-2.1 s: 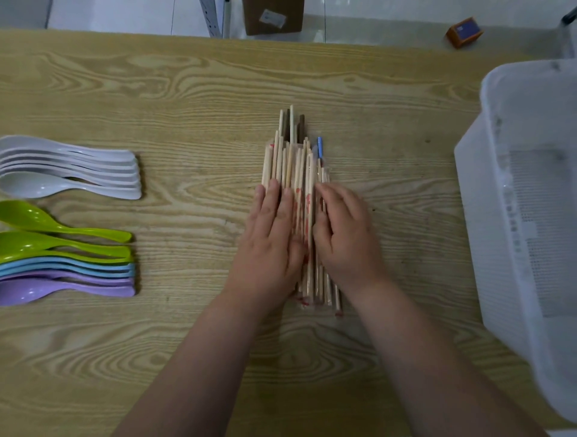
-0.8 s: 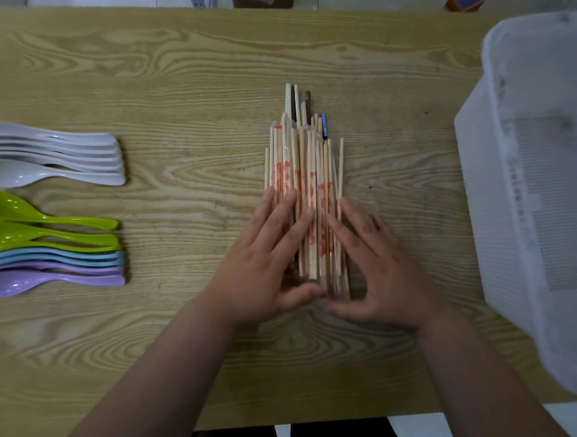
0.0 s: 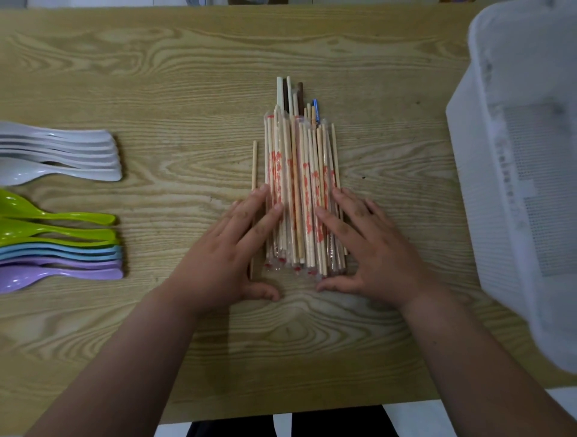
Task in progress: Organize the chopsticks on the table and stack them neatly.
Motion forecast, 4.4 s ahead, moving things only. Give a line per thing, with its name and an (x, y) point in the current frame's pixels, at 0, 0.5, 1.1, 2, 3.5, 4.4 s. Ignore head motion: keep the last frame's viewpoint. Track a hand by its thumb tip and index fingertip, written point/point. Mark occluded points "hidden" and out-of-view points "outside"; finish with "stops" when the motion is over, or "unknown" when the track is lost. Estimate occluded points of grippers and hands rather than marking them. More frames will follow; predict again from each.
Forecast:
bundle of wooden chopsticks: (300, 185) (299, 181) (297, 182) (295, 167) (283, 181) (283, 181)
stack of colorful plastic spoons: (54, 243) (54, 243) (54, 243) (54, 243) (68, 261) (70, 261)
left hand: (285, 290)/(274, 204) (286, 284)/(288, 198) (299, 232)/(288, 179) (221, 249)/(213, 202) (45, 272)/(27, 229) (46, 272)/(30, 233)
right hand: (315, 282)/(320, 203) (313, 277)/(321, 195) (322, 232)/(330, 183) (268, 235)/(263, 196) (76, 278)/(99, 229) (64, 273)/(93, 227)

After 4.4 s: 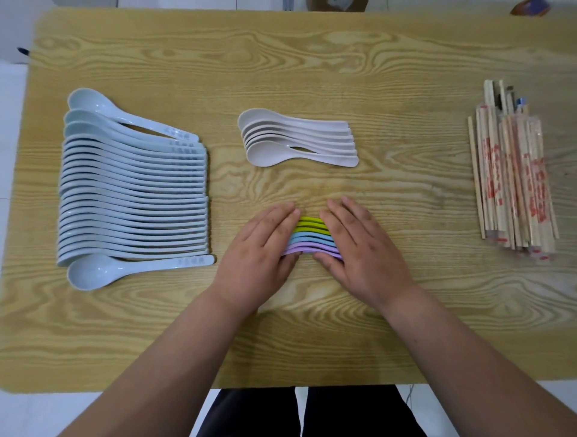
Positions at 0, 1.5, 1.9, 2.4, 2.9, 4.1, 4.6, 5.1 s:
stack of colorful plastic spoons: (309, 236) (308, 247) (309, 257) stops
left hand: (297, 244)/(291, 209) (305, 245)/(291, 205) (286, 207)/(272, 174) (277, 147)/(262, 117) (286, 143)/(278, 119) (200, 192)/(179, 152) (133, 273)/(119, 263) (112, 284)/(123, 268)
right hand: (316, 245)/(329, 207) (320, 248)/(329, 207) (325, 218)/(332, 183) (308, 150)/(313, 118) (306, 150)/(312, 114) (248, 159)/(248, 123) (156, 127)/(154, 111) (154, 129)/(152, 122)

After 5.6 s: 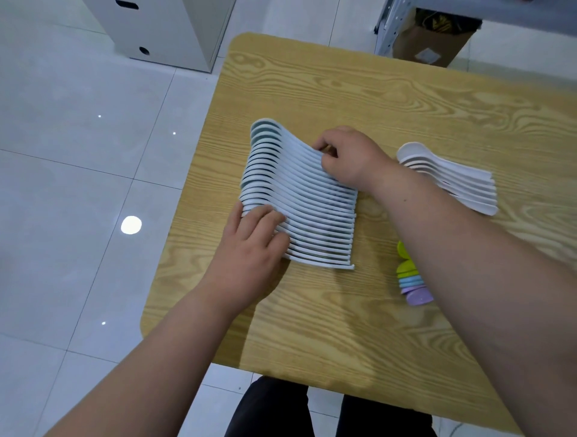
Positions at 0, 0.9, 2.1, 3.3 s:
long stack of pale blue spoons: (298, 198) (298, 198) (301, 192) (302, 182)
left hand: (270, 246)/(272, 244) (293, 253)/(303, 211) (289, 242)/(291, 203) (297, 251)/(295, 188)
right hand: (325, 154)/(314, 148) (268, 134)/(265, 116) (262, 153)/(270, 111) (309, 159)/(319, 123)

